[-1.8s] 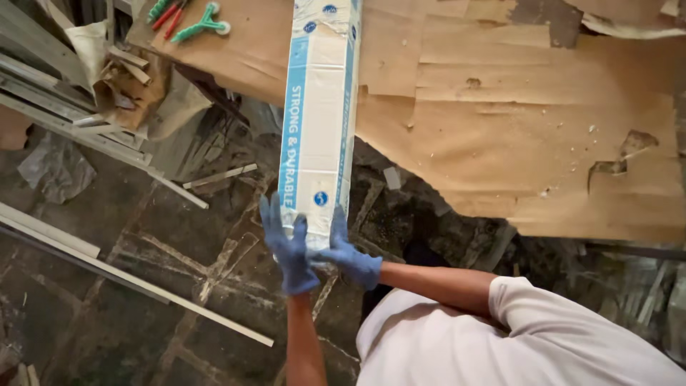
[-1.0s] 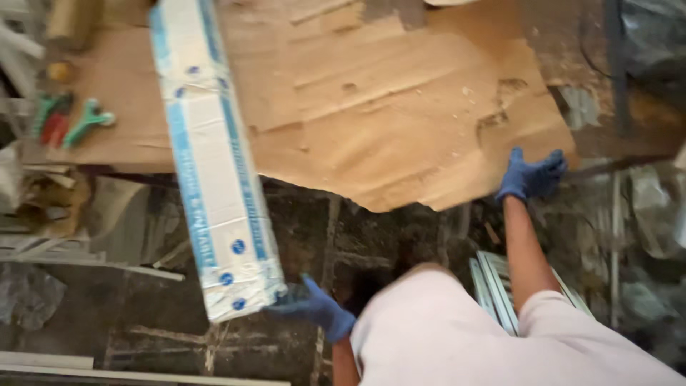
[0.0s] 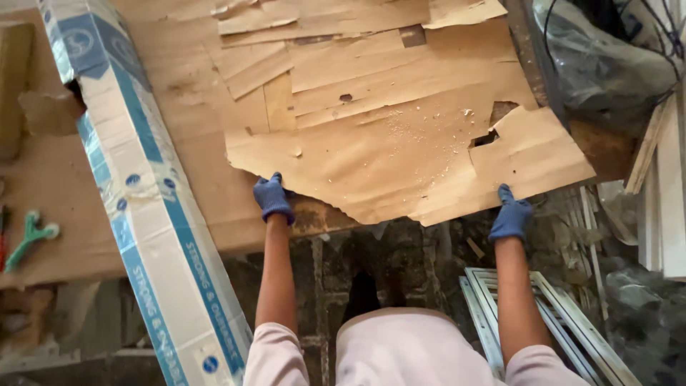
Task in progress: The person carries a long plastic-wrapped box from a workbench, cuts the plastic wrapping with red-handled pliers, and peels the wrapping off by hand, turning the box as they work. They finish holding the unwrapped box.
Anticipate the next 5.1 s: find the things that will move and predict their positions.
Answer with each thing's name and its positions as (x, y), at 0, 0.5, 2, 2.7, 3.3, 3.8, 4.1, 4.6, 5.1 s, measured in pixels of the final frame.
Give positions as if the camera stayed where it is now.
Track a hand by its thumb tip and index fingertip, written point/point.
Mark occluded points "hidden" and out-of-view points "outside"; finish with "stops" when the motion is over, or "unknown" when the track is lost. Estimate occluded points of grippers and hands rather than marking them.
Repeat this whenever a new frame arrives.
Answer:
torn brown cardboard sheet: (391, 118) (387, 95) (391, 90) (375, 82) (369, 91) (385, 93) (385, 100) (387, 85) (389, 85)
left hand: (279, 163)/(279, 168) (283, 137)/(282, 145) (266, 166)/(271, 178) (263, 167)/(269, 180) (260, 166)/(266, 179) (266, 169)/(271, 180) (270, 167)/(274, 179) (284, 161)/(281, 171) (276, 159)/(268, 164)
right hand: (502, 171)/(508, 173) (496, 174)/(498, 186) outside outside outside (406, 11)/outside (446, 97)/(462, 73) (326, 158)/(329, 119) (579, 184)/(621, 177)

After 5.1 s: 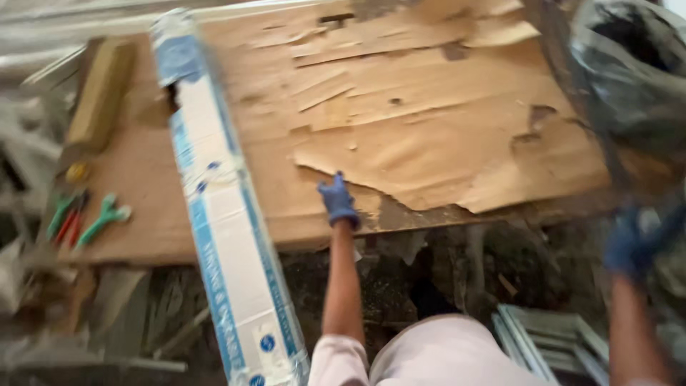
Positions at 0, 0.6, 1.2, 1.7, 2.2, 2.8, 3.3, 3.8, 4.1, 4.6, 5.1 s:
long white and blue box: (220, 198) (238, 215) (239, 184) (246, 201) (207, 242) (196, 375) outside outside outside outside outside
torn brown cardboard sheet: (439, 113) (349, 145) (349, 145) (349, 145) (349, 145) (349, 145) (349, 145) (349, 145) hidden hidden hidden
red-handled pliers: (72, 220) (72, 220) (72, 220) (72, 220) (72, 220) (72, 220) (72, 220) (72, 220) (72, 220) (49, 228) outside
left hand: (337, 169)/(327, 175) (260, 338)/(217, 356) (244, 369)/(239, 368) (224, 229)/(189, 241) (144, 348)/(144, 333) outside outside outside outside outside outside
right hand: (632, 201)/(674, 194) (292, 274)/(279, 243) (221, 129)/(205, 128) (228, 174)/(212, 184) (195, 282)/(185, 303) (109, 357)/(104, 375) outside (43, 316)/(36, 315) (76, 217)/(79, 217) (56, 232)/(59, 225) outside

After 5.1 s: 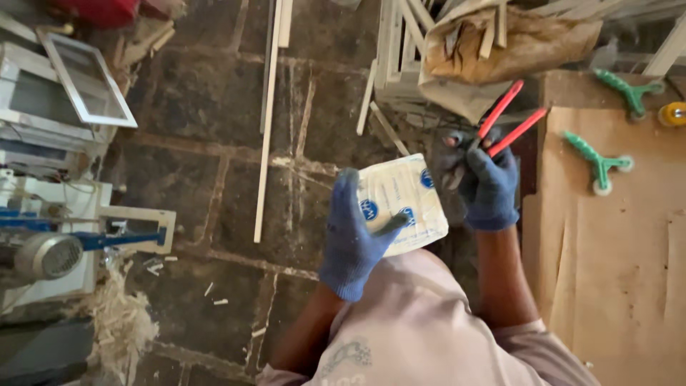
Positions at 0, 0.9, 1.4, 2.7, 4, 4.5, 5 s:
long white and blue box: (399, 206) (370, 219) (388, 241) (388, 230) (386, 225) (368, 220) (364, 231)
red-handled pliers: (495, 134) (481, 181) (461, 140) (455, 142) (452, 131) (449, 160) (438, 160)
left hand: (408, 219)/(353, 176) (362, 183)/(346, 158) (367, 218)/(359, 185) (364, 206)/(359, 174) (357, 195)/(352, 181) (342, 192)/(337, 184) (335, 205)/(330, 189)
right hand: (472, 148)/(482, 139) (452, 188)/(470, 187) (459, 159)/(441, 132) (460, 133)/(443, 159) (448, 114)/(434, 150) (452, 143)/(438, 178) (440, 147)/(430, 177)

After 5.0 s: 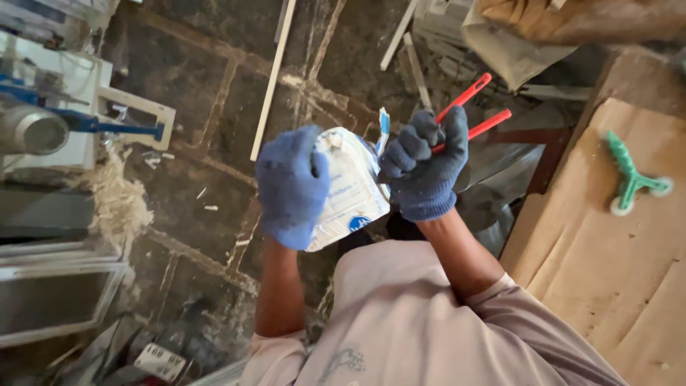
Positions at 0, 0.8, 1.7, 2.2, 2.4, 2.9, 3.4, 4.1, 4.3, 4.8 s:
long white and blue box: (343, 188) (343, 176) (289, 191) (318, 171) (332, 171) (322, 169) (300, 183) (314, 182) (311, 180) (317, 188)
red-handled pliers: (450, 127) (485, 176) (501, 215) (559, 244) (580, 255) stops
left hand: (317, 150)/(315, 129) (323, 181)/(307, 144) (282, 223)/(245, 193) (317, 240)/(312, 211) (318, 231)/(319, 219) (326, 219)/(301, 197) (301, 223)/(291, 227) (287, 232)/(280, 228) (316, 229)/(288, 228) (306, 234)/(292, 232)
right hand: (460, 110)/(436, 143) (471, 172)/(464, 169) (552, 214)/(560, 194) (620, 200)/(636, 193) (562, 153)/(576, 141) (335, 161)/(324, 103) (307, 181)/(298, 130) (327, 175)/(323, 120) (322, 176)/(315, 123) (327, 184)/(321, 126)

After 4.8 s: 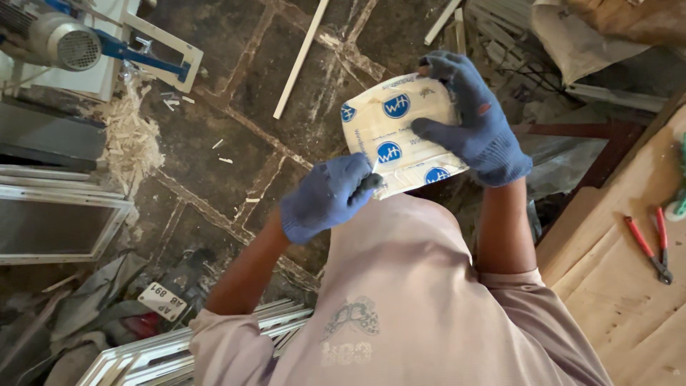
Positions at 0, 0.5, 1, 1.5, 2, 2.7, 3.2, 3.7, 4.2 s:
long white and blue box: (402, 134) (435, 120) (423, 113) (417, 107) (404, 96) (390, 99) (383, 95) (379, 95) (377, 88)
left hand: (375, 184)/(361, 179) (378, 164)/(380, 167) (393, 170)/(394, 149) (389, 180)/(390, 170) (388, 145)/(377, 140) (378, 154)/(367, 140) (376, 143)/(374, 135) (376, 142)/(372, 139) (409, 135)/(400, 128)
right hand: (414, 131)/(428, 64) (454, 112)/(470, 47) (443, 104)/(455, 34) (436, 93)/(450, 35) (422, 82)/(437, 20) (402, 76)/(412, 21) (394, 67)/(402, 19) (387, 65)/(393, 16) (393, 55)/(379, 18)

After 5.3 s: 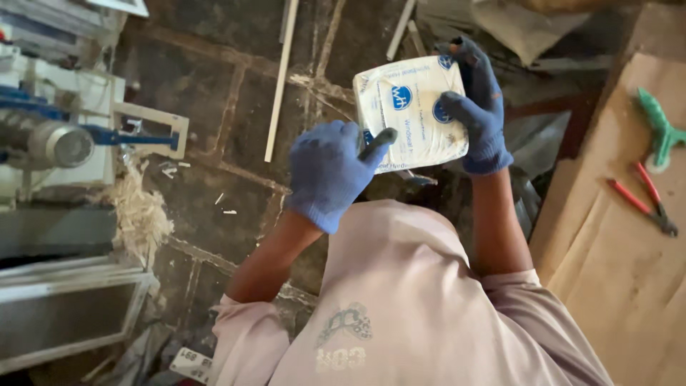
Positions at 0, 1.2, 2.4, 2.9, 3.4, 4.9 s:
long white and blue box: (411, 115) (376, 129) (386, 132) (390, 128) (419, 116) (413, 117)
left hand: (390, 141)/(353, 148) (333, 156)/(323, 142) (339, 154)/(334, 141) (343, 149)/(335, 147) (397, 164)/(355, 161) (375, 171)/(364, 161)
right hand: (445, 101)/(454, 47) (407, 112)/(416, 63) (420, 115)/(430, 70) (422, 110)/(434, 69) (456, 98)/(469, 56) (468, 98)/(460, 71)

